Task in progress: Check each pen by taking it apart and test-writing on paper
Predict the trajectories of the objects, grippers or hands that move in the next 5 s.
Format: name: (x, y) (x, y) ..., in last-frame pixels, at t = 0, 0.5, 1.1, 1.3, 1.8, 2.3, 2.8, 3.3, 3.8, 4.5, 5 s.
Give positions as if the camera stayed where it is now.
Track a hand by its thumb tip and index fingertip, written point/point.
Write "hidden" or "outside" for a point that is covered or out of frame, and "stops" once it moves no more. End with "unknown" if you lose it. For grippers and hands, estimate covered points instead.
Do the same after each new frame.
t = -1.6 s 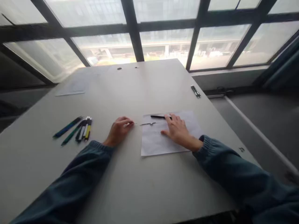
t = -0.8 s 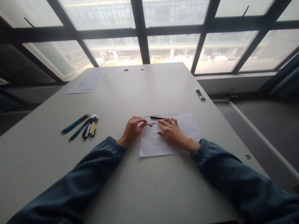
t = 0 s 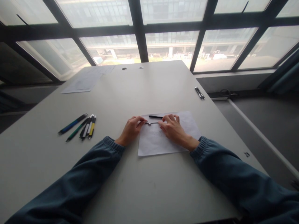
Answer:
thin pen refill: (154, 123) (157, 119) (154, 121) (154, 121) (154, 121) (155, 124) (162, 113) (161, 114) (159, 116) (158, 117) (158, 119)
small metal pen tip: (150, 124) (150, 124) (150, 124) (150, 124) (150, 124) (150, 124) (155, 121) (153, 118) (149, 117) (151, 117) (152, 118)
left hand: (145, 122)/(146, 122) (144, 121)/(143, 121) (144, 121)/(143, 121) (144, 121)/(144, 122) (144, 121)/(144, 121) (148, 124)/(148, 121) (154, 121)/(153, 119) (153, 120)/(153, 119) (150, 118)/(149, 116) (152, 119)/(152, 117) (153, 121)/(154, 119)
right hand: (162, 126)/(161, 126) (166, 120)/(164, 121) (164, 122)/(161, 124) (164, 122)/(161, 124) (164, 122)/(161, 124) (162, 124)/(160, 126) (168, 116)/(166, 118) (168, 116)/(166, 118) (168, 117)/(166, 119) (166, 118)/(164, 121) (165, 118)/(164, 122)

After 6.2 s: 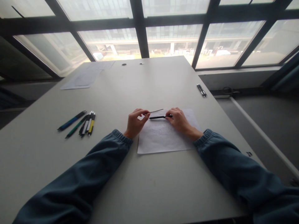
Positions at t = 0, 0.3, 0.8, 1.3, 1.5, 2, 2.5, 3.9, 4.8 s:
black pen: (161, 117) (166, 107) (170, 106) (170, 105) (170, 106) (163, 111) (162, 112) (160, 114) (160, 114)
thin pen refill: (156, 111) (144, 104) (148, 106) (148, 107) (150, 108) hidden hidden hidden hidden
left hand: (150, 114)/(150, 114) (140, 108)/(140, 108) (143, 110)/(143, 110) (143, 110)/(143, 110) (143, 110)/(144, 110) (149, 114)/(150, 114) (151, 115)/(148, 114) (149, 114)/(148, 121) (144, 111)/(145, 122)
right hand: (166, 118)/(166, 117) (171, 110)/(171, 109) (175, 108)/(175, 107) (175, 108)/(175, 106) (176, 108)/(175, 106) (170, 112)/(169, 111) (169, 113)/(168, 112) (167, 114)/(168, 114) (167, 113)/(167, 115)

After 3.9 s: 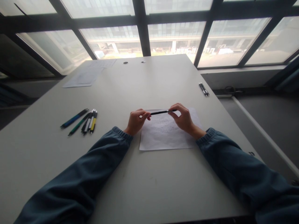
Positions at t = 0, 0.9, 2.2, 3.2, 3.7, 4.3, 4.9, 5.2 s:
black pen: (162, 112) (161, 112) (162, 112) (161, 112) (163, 113) (168, 114) (179, 117) (182, 115)
left hand: (150, 112)/(150, 120) (146, 109)/(146, 121) (149, 111)/(144, 122) (149, 111)/(148, 118) (153, 115)/(150, 116) (147, 118)/(152, 121) (146, 114)/(151, 120) (153, 119)/(157, 119)
right hand: (169, 112)/(170, 112) (169, 112)/(169, 114) (168, 112)/(168, 114) (168, 112)/(169, 114) (171, 109)/(173, 118) (178, 102)/(175, 105) (185, 100)/(184, 104) (180, 103)/(179, 102)

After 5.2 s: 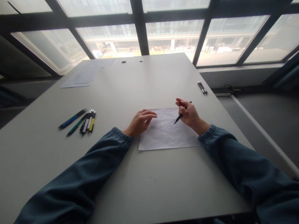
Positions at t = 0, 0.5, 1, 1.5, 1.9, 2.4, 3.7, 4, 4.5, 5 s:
black pen: (182, 113) (181, 106) (175, 112) (174, 113) (178, 110) (170, 113) (159, 107) (158, 107) (157, 107) (196, 89)
left hand: (153, 118)/(158, 118) (158, 125)/(159, 117) (159, 127)/(161, 116) (159, 127)/(161, 116) (160, 126)/(161, 114) (158, 119)/(157, 117) (150, 109)/(149, 107) (147, 108)/(146, 107) (144, 106)/(144, 106) (142, 104)/(141, 100)
right hand: (180, 101)/(179, 100) (172, 103)/(175, 107) (164, 115)/(168, 116) (165, 116)/(168, 117) (167, 111)/(170, 113) (165, 115)/(164, 114) (172, 104)/(171, 106) (171, 107)/(170, 106) (170, 109)/(170, 112) (203, 96)/(201, 98)

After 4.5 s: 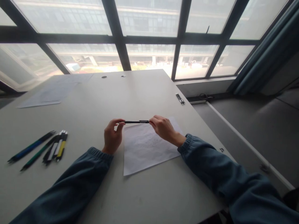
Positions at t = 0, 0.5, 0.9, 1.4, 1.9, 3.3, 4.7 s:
black pen: (137, 122) (173, 101) (178, 104) (177, 104) (177, 101) stops
left hand: (123, 122)/(124, 122) (122, 121)/(120, 116) (123, 121)/(123, 117) (122, 121)/(124, 117) (122, 121)/(125, 118) (128, 123)/(130, 121) (128, 123)/(131, 121)
right hand: (150, 122)/(151, 125) (179, 107)/(179, 109) (182, 110)/(183, 112) (182, 110)/(181, 112) (181, 107)/(180, 108) (181, 105)/(181, 106) (182, 105)/(181, 106)

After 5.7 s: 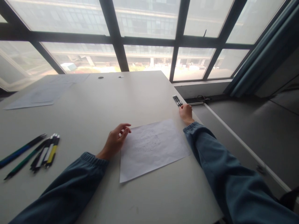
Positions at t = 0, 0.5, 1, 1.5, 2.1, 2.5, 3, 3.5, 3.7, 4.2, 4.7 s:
black pen: (38, 157) (38, 157) (38, 157) (38, 157) (32, 159) (28, 160) (84, 138) (123, 130) (127, 129) (131, 125) (131, 125)
left hand: (129, 129)/(130, 127) (131, 131)/(132, 130) (131, 134)/(133, 133) (124, 131)/(126, 132) (39, 151)/(39, 151) (39, 160)/(41, 159) (85, 143)/(87, 139) (131, 132)/(129, 130) (126, 131)/(124, 129) (120, 130)/(120, 127) (120, 130)/(118, 127)
right hand: (181, 107)/(180, 109) (147, 125)/(145, 121) (144, 134)/(141, 133) (144, 135)/(143, 136) (145, 135)/(143, 136) (145, 135)/(143, 136) (144, 135)/(143, 136) (140, 131)/(141, 131) (144, 126)/(144, 126) (145, 122)/(147, 121) (146, 122)/(148, 122)

